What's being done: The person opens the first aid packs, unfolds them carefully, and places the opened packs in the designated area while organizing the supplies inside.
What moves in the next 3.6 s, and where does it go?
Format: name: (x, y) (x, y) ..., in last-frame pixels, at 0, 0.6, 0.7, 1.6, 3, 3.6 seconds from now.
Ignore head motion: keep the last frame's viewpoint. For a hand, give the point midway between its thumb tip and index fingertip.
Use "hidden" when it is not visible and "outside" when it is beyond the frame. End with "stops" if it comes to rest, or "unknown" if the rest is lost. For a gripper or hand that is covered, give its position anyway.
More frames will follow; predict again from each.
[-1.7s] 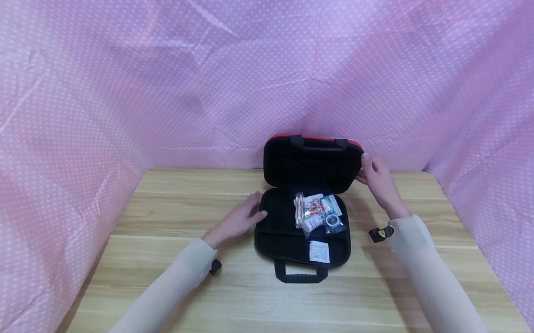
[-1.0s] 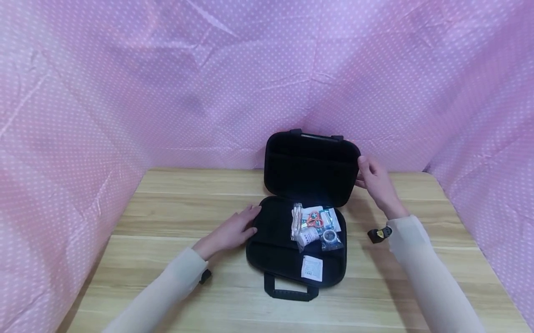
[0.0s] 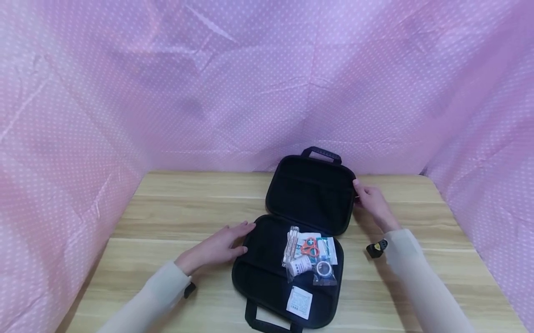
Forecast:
black first aid case: (299, 231) (298, 235) (298, 235) (297, 236) (272, 243) (280, 239)
wrapped white bandage roll: (299, 266) (300, 268) (300, 268) (299, 270) (292, 266) (310, 253)
tape roll in clear bag: (324, 269) (324, 271) (324, 271) (324, 272) (311, 254) (323, 236)
packet of cotton swabs: (290, 247) (291, 249) (291, 249) (290, 250) (273, 255) (289, 248)
white square wipe packet: (300, 302) (300, 305) (300, 305) (300, 307) (310, 297) (334, 273)
left hand: (248, 239) (247, 241) (248, 241) (263, 211) (230, 221) (225, 219)
right hand: (353, 190) (350, 195) (350, 195) (346, 211) (326, 258) (346, 238)

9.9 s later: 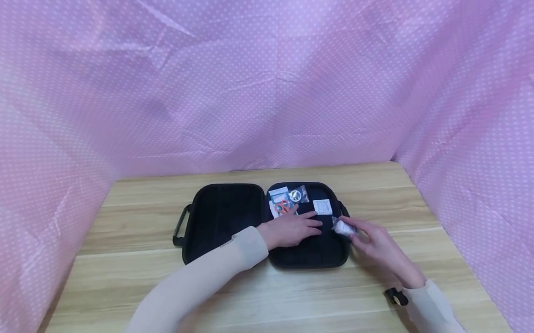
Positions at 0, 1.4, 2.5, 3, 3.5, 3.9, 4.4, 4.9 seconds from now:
wrapped white bandage roll: (344, 228) (321, 248) (313, 252) (308, 254) stops
left hand: (313, 235) (315, 231) (316, 233) (316, 234) (316, 234) (315, 232) (287, 218) (275, 232)
right hand: (346, 230) (324, 245) (324, 250) (324, 249) (324, 248) (326, 238) (323, 223) (314, 205)

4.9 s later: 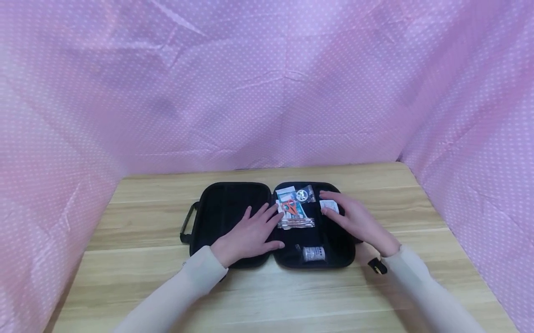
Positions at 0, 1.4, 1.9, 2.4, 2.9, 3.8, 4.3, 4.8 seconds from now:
tape roll in clear bag: (303, 195) (304, 196) (313, 195) (332, 208) (340, 222) (334, 231) (324, 233) (319, 235)
right hand: (320, 204) (301, 198) (312, 197) (331, 209) (339, 222) (334, 233) (327, 231) (327, 232)

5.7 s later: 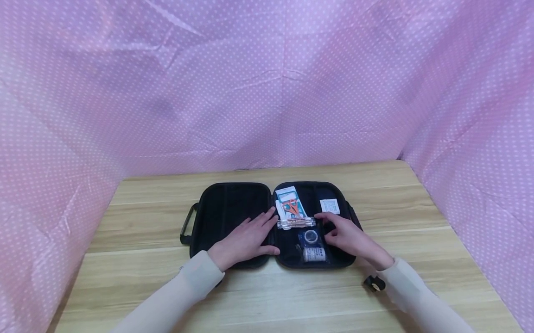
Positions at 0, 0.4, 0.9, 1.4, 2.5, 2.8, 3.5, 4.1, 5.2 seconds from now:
packet of cotton swabs: (296, 223) (296, 223) (296, 223) (296, 223) (309, 217) (320, 217) (336, 213) (343, 216) (329, 218)
right hand: (319, 228) (324, 221) (310, 216) (305, 222) (319, 214) (328, 210) (347, 210) (352, 215) (338, 216)

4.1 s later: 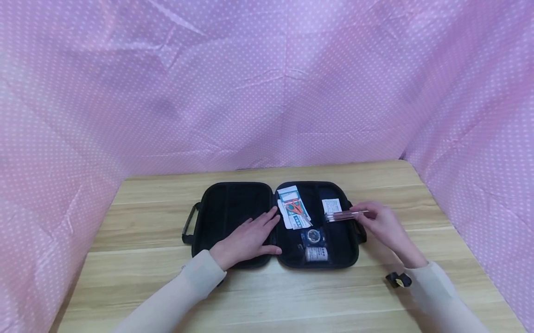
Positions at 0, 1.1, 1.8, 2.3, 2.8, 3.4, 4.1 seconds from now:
packet of cotton swabs: (345, 216) (331, 218) (318, 221) (313, 222) stops
right hand: (354, 214) (339, 216) (330, 220) (324, 222) (322, 221) (327, 212) (334, 208)

